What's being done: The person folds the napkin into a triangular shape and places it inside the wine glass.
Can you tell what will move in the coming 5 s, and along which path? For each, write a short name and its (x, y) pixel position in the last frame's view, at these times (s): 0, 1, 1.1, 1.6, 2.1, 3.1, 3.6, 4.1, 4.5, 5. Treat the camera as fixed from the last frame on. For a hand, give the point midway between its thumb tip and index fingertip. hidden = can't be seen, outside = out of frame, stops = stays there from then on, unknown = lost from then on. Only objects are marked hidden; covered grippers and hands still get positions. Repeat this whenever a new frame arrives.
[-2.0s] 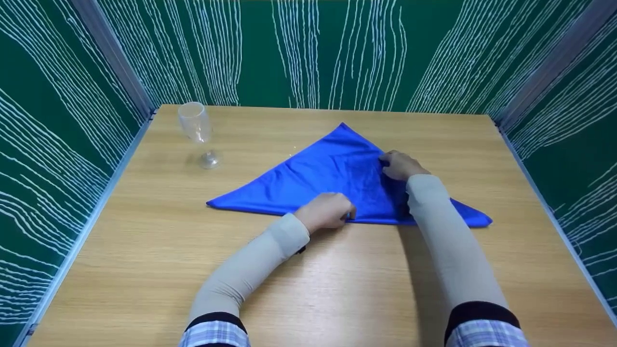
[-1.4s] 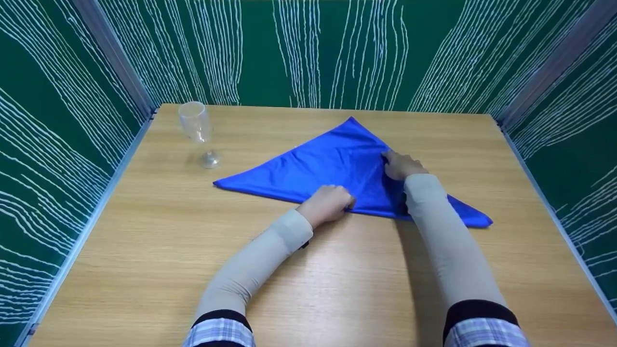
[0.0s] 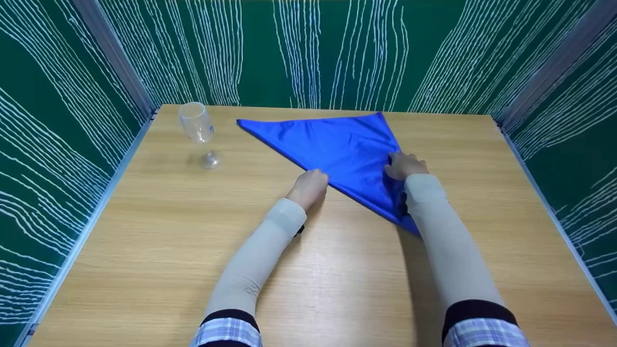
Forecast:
blue cloth napkin: (353, 160) (358, 157) (358, 156) (358, 156) (359, 157) (352, 164) (346, 168) (339, 169) (334, 169) (332, 170)
left hand: (335, 182) (333, 172) (335, 173) (377, 211) (382, 217) (360, 201) (346, 194) (333, 188) stops
right hand: (400, 158) (408, 160) (408, 160) (404, 161) (403, 161) (407, 180) (400, 187) (386, 197) (378, 202) (386, 174)

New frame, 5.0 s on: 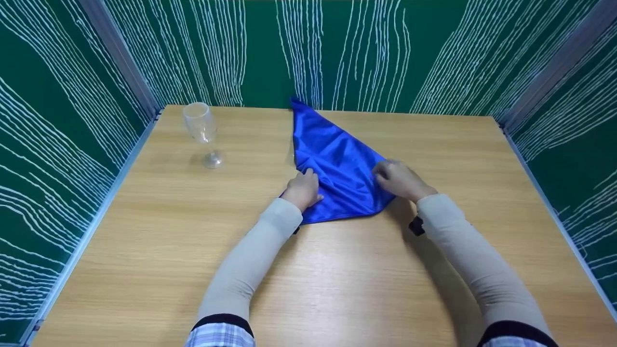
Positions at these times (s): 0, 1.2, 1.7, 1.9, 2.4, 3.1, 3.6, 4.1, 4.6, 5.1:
blue cloth napkin: (334, 171) (343, 177) (347, 178) (349, 179) (350, 180) stops
left hand: (330, 187) (329, 184) (323, 181) (320, 179) (315, 176) (333, 187) (337, 193) (331, 190) unknown
right hand: (387, 174) (412, 184) (417, 200) (415, 205) (410, 210) (407, 210) (406, 212) (399, 218) (403, 211) (418, 170)

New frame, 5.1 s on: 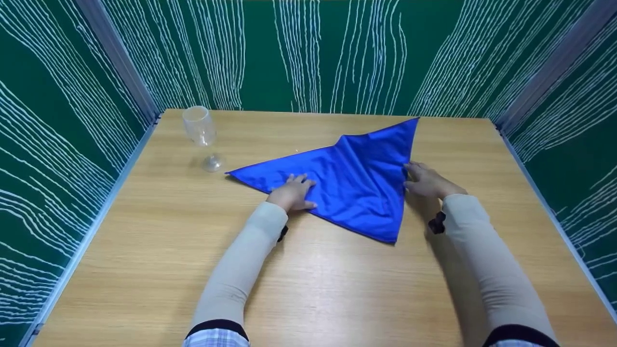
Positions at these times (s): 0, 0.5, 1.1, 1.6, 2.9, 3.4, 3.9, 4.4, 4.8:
blue cloth napkin: (353, 183) (353, 182) (352, 180) (351, 179) (339, 182) stops
right hand: (416, 171) (416, 173) (420, 176) (417, 185) (404, 194) stops

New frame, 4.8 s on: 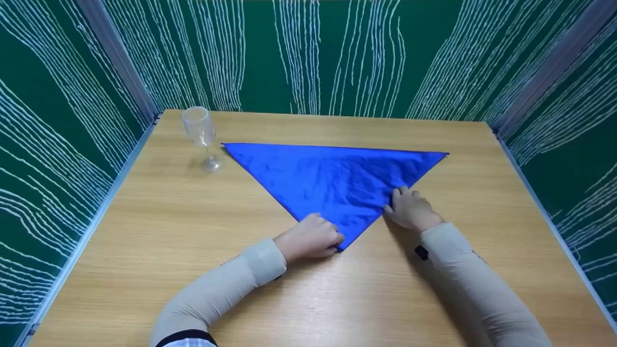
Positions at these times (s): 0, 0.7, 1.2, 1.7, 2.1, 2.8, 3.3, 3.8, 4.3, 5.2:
right hand: (402, 198) (365, 236) (357, 246) (355, 242) (355, 240) (355, 238) (354, 239) (353, 239) (353, 234) (354, 229)

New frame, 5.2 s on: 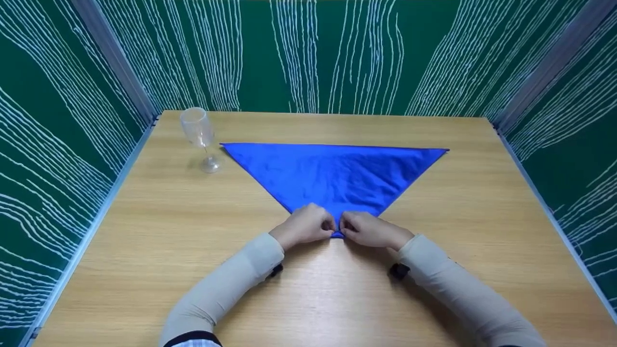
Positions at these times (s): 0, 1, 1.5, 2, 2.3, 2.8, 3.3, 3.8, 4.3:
left hand: (346, 230) (344, 228) (342, 225) (343, 222) (341, 220) (341, 220) (338, 226) (334, 218) (333, 214)
right hand: (355, 228) (356, 227) (355, 228) (356, 223) (358, 219) stops

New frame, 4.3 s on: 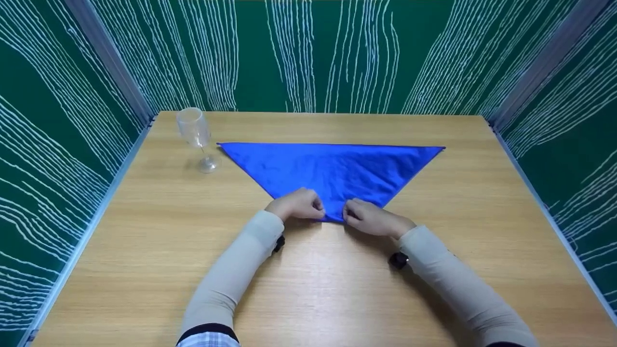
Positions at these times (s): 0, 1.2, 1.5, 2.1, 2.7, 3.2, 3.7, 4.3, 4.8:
blue cloth napkin: (333, 177) (332, 177) (334, 181) (335, 189) stops
left hand: (330, 212) (334, 211) (334, 217) (334, 227) (330, 234) (332, 226) (334, 222) stops
right hand: (357, 217) (361, 210) (363, 215) (366, 227) (366, 227) (366, 226) (366, 225) (367, 226) (366, 220)

